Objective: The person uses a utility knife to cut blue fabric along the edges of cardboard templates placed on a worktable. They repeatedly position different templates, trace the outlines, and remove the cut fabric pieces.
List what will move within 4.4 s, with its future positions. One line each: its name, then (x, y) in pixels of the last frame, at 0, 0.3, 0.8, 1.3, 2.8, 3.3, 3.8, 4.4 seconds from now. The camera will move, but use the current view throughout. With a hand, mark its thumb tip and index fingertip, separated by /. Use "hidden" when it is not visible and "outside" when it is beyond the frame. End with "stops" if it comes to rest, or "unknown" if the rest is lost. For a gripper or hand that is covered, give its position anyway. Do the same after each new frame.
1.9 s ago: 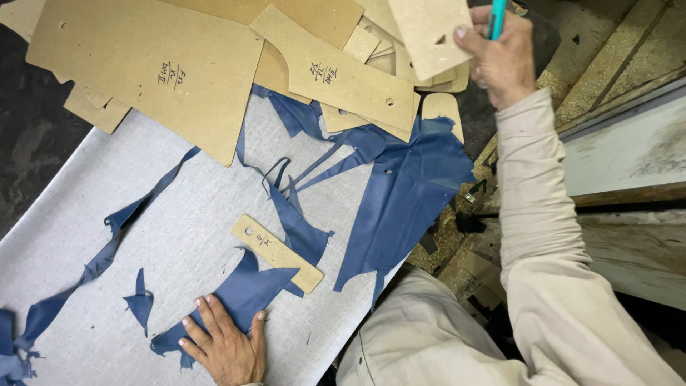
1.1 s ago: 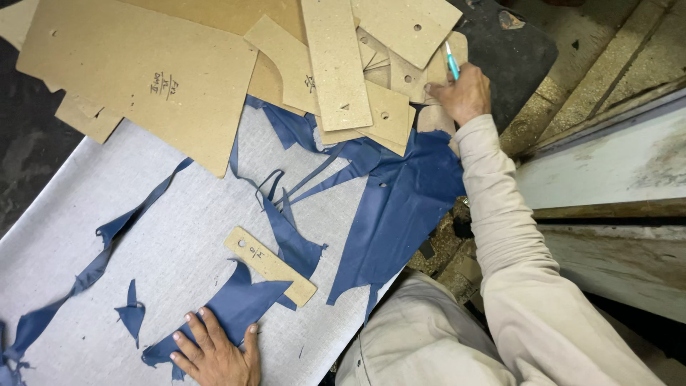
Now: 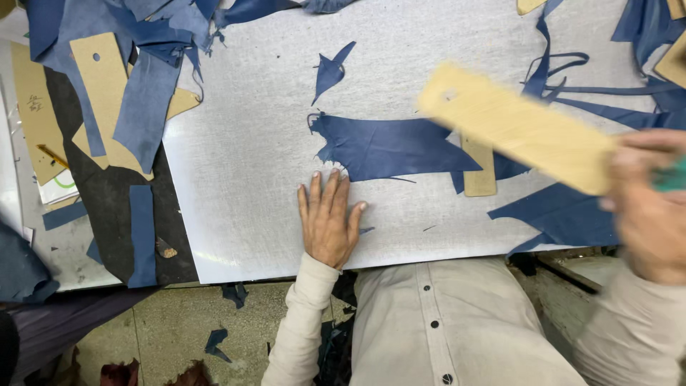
teal utility knife: (591, 181) (466, 145) (497, 147) (481, 176) (535, 174) (380, 119) (523, 153) hidden
plain cardboard strip template with round hole: (537, 163) (392, 164) (389, 158) (387, 159) (387, 150) (384, 144) (377, 144) (378, 144)
cardboard strip template marked M/8: (478, 155) (478, 155) (478, 155) (476, 135) (514, 132) stops
small blue fabric piece: (391, 147) (390, 140) (390, 135) (387, 134) (396, 130) (386, 138) (396, 127) (405, 126)
long straggly blue fabric scrap: (536, 86) (536, 86) (536, 86) (528, 120) (493, 136) stops
left hand: (364, 205)/(343, 179) (347, 186)/(347, 169) (411, 212)/(401, 163) (409, 216)/(400, 165) (411, 225)/(399, 158) (401, 239)/(399, 171) (400, 233)/(399, 158) (392, 175)/(422, 151)

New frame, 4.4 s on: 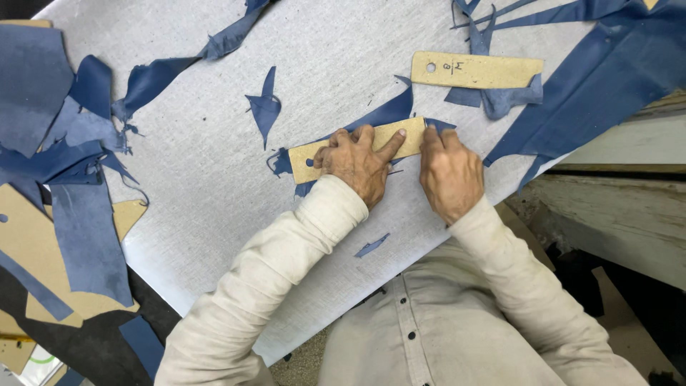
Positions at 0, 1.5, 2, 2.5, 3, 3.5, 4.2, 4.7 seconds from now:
teal utility knife: hidden (503, 147) (408, 107) (305, 119) (288, 48) (465, 154) (430, 204) (392, 243)
plain cardboard strip template with round hole: (357, 150) (363, 151) (365, 161) (381, 157) (369, 157) (404, 143) (458, 68) (458, 68)
small blue fabric piece: (370, 120) (364, 126) (347, 146) (372, 161) (366, 141) (384, 160) (294, 236) (341, 357)
left hand: (387, 172)/(402, 135) (366, 164)/(367, 133) (423, 206)/(382, 156) (418, 200)/(381, 153) (419, 200)/(375, 153) (374, 157)/(367, 141) (298, 253)/(293, 238) (328, 364)/(328, 351)
right hand: (431, 151)/(433, 136) (494, 147)/(499, 137) (378, 147)/(362, 142) (324, 178)/(313, 181) (301, 108)/(286, 117) (427, 165)/(422, 127) (402, 210)/(390, 180) (378, 259)/(377, 254)

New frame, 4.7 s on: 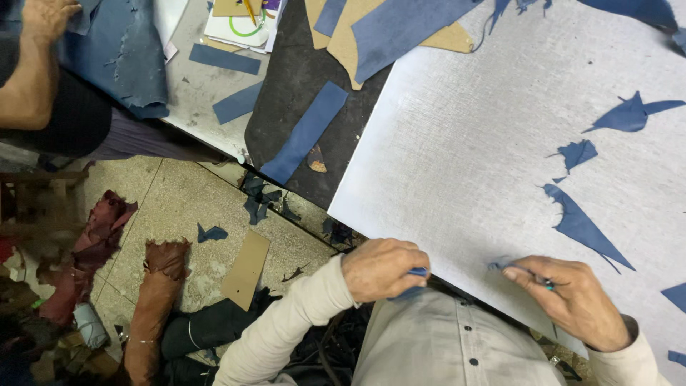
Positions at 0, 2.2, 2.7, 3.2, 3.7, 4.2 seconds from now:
teal utility knife: (544, 282) outside outside outside outside outside
small blue fabric piece: (413, 281) (313, 124) stops
large blue fabric piece: hidden outside (620, 241) (612, 155) (625, 151) (606, 142)
left hand: (423, 274)/(424, 268) outside/(642, 321) (557, 189)/(554, 182) (516, 100)/(498, 93) (583, 153)/(592, 77) (633, 262)/(685, 193)
right hand: (518, 275)/(513, 271) outside (661, 279)/outside outside (680, 211)/outside outside

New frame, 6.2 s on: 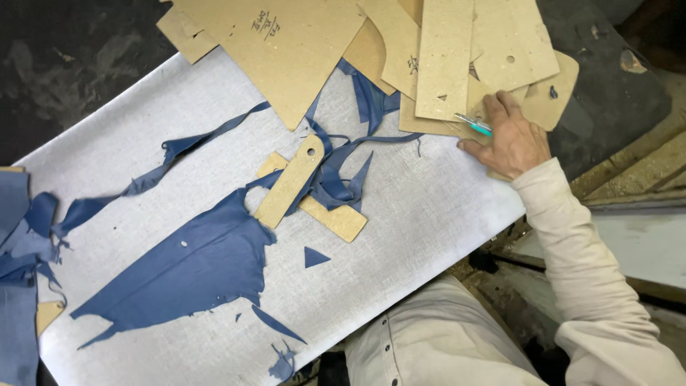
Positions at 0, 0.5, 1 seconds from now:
teal utility knife: (476, 125) (474, 146) hidden
wide cardboard template with triangular hole: (445, 56) (446, 97) hidden
left hand: (378, 339)/(367, 306) (448, 367)/(449, 347) outside
right hand: (465, 146)/(494, 97) (448, 166)/(484, 141) unknown

